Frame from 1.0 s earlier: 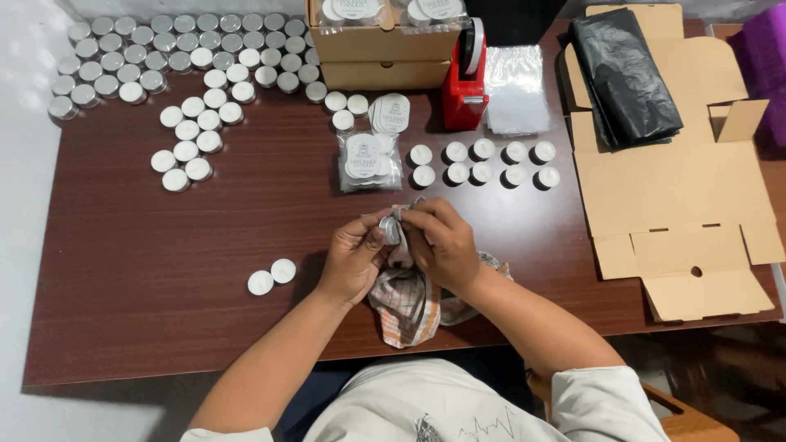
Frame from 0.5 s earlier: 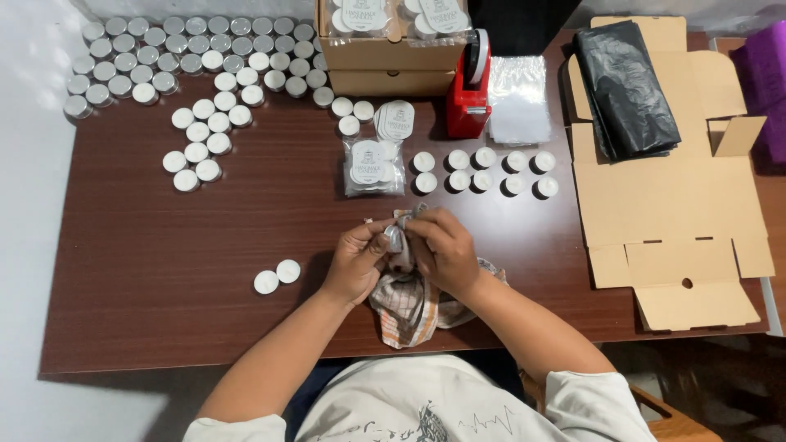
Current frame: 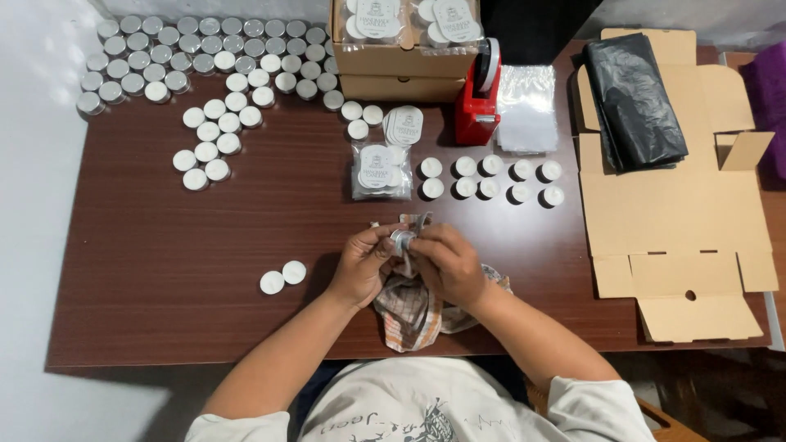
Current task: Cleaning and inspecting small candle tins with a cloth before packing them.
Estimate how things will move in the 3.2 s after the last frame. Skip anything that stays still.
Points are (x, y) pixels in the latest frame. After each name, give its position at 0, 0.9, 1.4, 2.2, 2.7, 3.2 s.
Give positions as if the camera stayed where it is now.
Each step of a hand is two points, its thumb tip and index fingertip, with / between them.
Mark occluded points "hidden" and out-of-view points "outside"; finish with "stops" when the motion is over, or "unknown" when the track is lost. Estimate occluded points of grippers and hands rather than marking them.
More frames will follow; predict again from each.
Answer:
left hand: (392, 236)/(402, 222) (411, 261)/(405, 234) (409, 262)/(407, 236) (409, 256)/(410, 235) (396, 235)/(401, 217) (408, 249)/(409, 229)
right hand: (413, 242)/(407, 242) (424, 233)/(415, 235) (425, 232)/(419, 232) (424, 229)/(416, 233) (411, 251)/(417, 245) (413, 241)/(404, 237)

